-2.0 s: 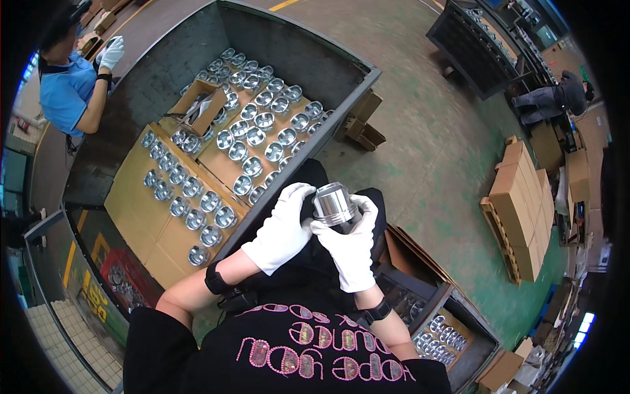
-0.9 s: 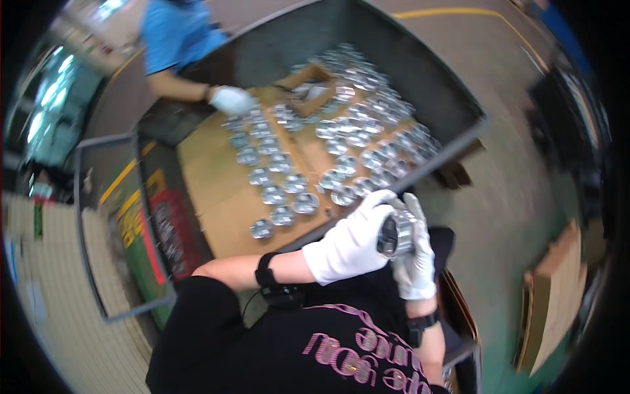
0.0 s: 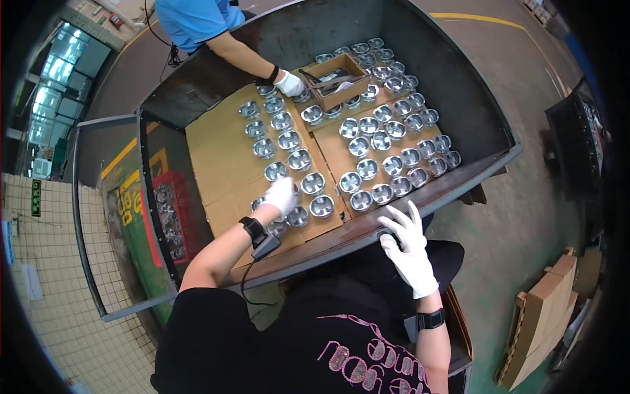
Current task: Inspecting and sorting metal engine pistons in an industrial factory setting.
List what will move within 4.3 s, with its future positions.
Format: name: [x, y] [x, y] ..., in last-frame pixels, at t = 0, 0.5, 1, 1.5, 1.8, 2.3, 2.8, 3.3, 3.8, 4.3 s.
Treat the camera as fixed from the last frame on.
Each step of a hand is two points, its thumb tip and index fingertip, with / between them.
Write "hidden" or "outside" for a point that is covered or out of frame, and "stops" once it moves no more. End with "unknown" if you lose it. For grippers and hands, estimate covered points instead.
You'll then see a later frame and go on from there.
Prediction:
shiny metal piston: [349, 182] [345, 183] [362, 164] [454, 274] [474, 257] [465, 258] [464, 260] [460, 261] [466, 259] [469, 269]
left hand: [294, 197]/[288, 189] [357, 191]/[349, 184] [355, 162]/[345, 170] [433, 243]/[423, 254] [449, 235]/[448, 230] [432, 284]/[430, 243] [438, 279]/[431, 256] [438, 264]/[430, 255] [446, 271]/[445, 243] [444, 276]/[460, 251]
right hand: [385, 240]/[382, 222] [375, 237]/[374, 222] [385, 234]/[384, 213] [453, 286]/[465, 249] [468, 269]/[474, 251] [459, 270]/[466, 260] [460, 274]/[467, 264] [458, 276]/[467, 266] [475, 271]/[465, 259] [481, 268]/[461, 249]

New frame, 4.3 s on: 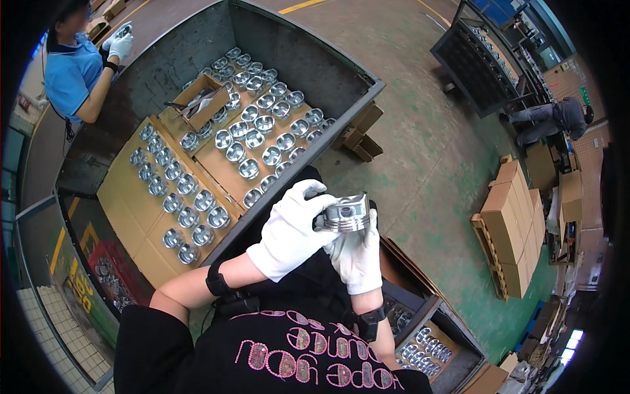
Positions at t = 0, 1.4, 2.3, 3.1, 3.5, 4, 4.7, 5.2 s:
shiny metal piston: [345, 213] [333, 209] [343, 213] [342, 229] [345, 229] [334, 224] [228, 187] [168, 194]
left hand: [331, 232]/[333, 202] [326, 232]/[321, 202] [313, 212]/[311, 199] [336, 242]/[333, 207] [348, 250]/[339, 207] [331, 242]/[325, 203] [203, 167]/[245, 178] [146, 187]/[171, 180]
right hand: [375, 209]/[342, 200] [360, 212]/[336, 197] [319, 225]/[368, 201] [377, 213]/[356, 192] [335, 230]/[331, 218] [367, 206]/[339, 190] [286, 188]/[285, 169] [274, 207]/[264, 185]

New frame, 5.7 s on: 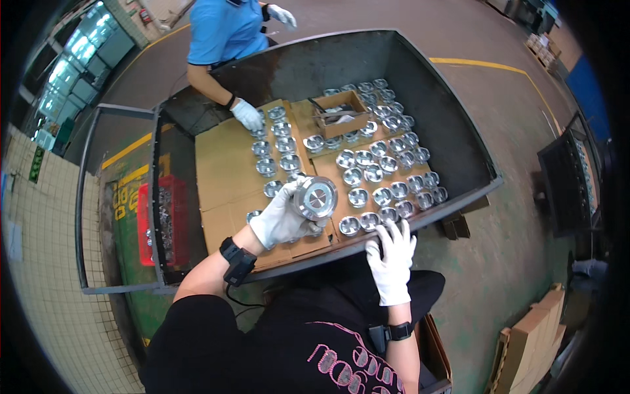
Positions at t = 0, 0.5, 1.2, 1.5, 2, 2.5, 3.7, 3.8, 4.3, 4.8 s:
shiny metal piston: [316, 198] [369, 242] [334, 193] [339, 195] [365, 237] [369, 229] [402, 269] [399, 268] [397, 265] [402, 267]
left hand: [300, 179]/[322, 188] [357, 237]/[379, 244] [332, 204]/[344, 171] [339, 208]/[352, 177] [360, 259]/[378, 228] [367, 256]/[387, 222] [391, 273]/[392, 255] [391, 265]/[392, 254] [383, 237]/[392, 251] [391, 274]/[394, 259]
right hand: [371, 245]/[380, 225] [391, 236]/[389, 228] [377, 238]/[379, 230] [371, 232]/[381, 217] [379, 219]/[384, 219] [403, 232]/[399, 225] [411, 263]/[419, 234] [407, 263]/[416, 235] [410, 254]/[410, 239] [424, 249]/[408, 241]

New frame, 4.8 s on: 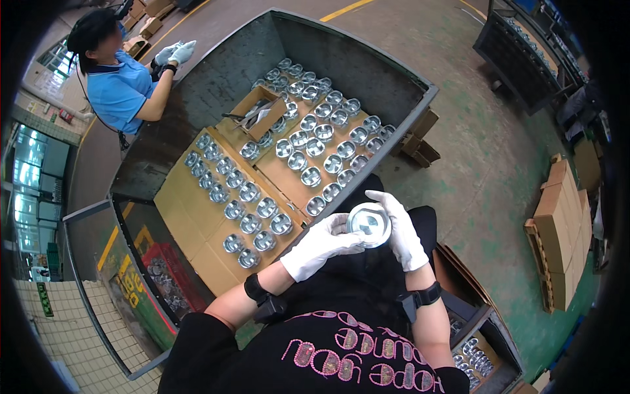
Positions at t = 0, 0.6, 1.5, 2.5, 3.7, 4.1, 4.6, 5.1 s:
shiny metal piston: [369, 225] [362, 215] [359, 215] [374, 212] [371, 212] [341, 222] [205, 225] [230, 227]
left hand: [358, 238]/[358, 220] [355, 231]/[348, 208] [351, 225]/[350, 205] [369, 246]/[358, 195] [369, 248]/[360, 205] [318, 198]/[335, 200] [206, 219]/[207, 221] [231, 227]/[227, 225]
right hand: [381, 197]/[365, 196] [377, 215]/[374, 196] [368, 228]/[377, 196] [382, 224]/[388, 197] [380, 225]/[388, 197] [353, 232]/[360, 196] [321, 226]/[314, 206] [325, 229]/[316, 209]

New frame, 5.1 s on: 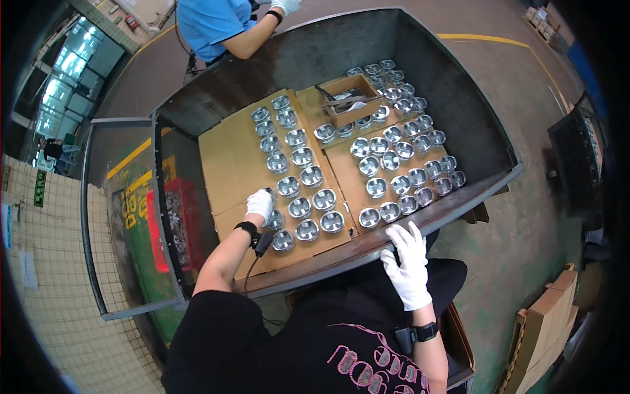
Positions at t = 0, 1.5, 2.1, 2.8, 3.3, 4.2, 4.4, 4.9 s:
shiny metal piston: [266, 198] [275, 190] stops
shiny metal piston: [369, 218] [370, 204] [420, 274] [451, 266] [455, 266] [454, 277] [461, 278] [452, 271]
left hand: [270, 200]/[266, 197] [372, 203]/[369, 202] [404, 245]/[409, 256] [431, 235]/[436, 245] [441, 245]/[439, 249] [448, 291]/[461, 271] [444, 288]/[459, 268] [447, 288]/[458, 257]
right hand: [386, 252]/[390, 231] [387, 252]/[392, 229] [441, 287]/[434, 256] [457, 280]/[465, 256] [459, 277]/[464, 259] [457, 276]/[445, 259] [474, 279]/[456, 262] [454, 279]/[462, 266]

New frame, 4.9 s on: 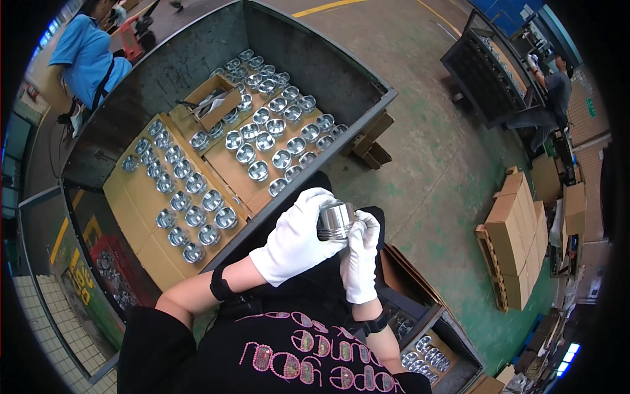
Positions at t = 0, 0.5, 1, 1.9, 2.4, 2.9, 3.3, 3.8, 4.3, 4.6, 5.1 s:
shiny metal piston: [336, 220] [339, 217] [339, 219] [357, 242] [338, 228] [217, 212] [146, 207] [158, 204] [154, 206] [156, 202] [150, 201]
left hand: [339, 238]/[332, 203] [329, 236]/[326, 207] [329, 239]/[323, 209] [354, 255]/[356, 216] [340, 245]/[327, 207] [221, 226]/[210, 201] [153, 211]/[142, 202] [164, 209]/[157, 199] [177, 191]/[165, 180] [164, 209]/[152, 195] [220, 192]/[215, 186]
right hand: [350, 227]/[357, 212] [372, 219]/[335, 207] [344, 235]/[359, 204] [370, 218]/[348, 206] [351, 215]/[331, 210] [263, 217]/[257, 190] [264, 215]/[261, 202] stops

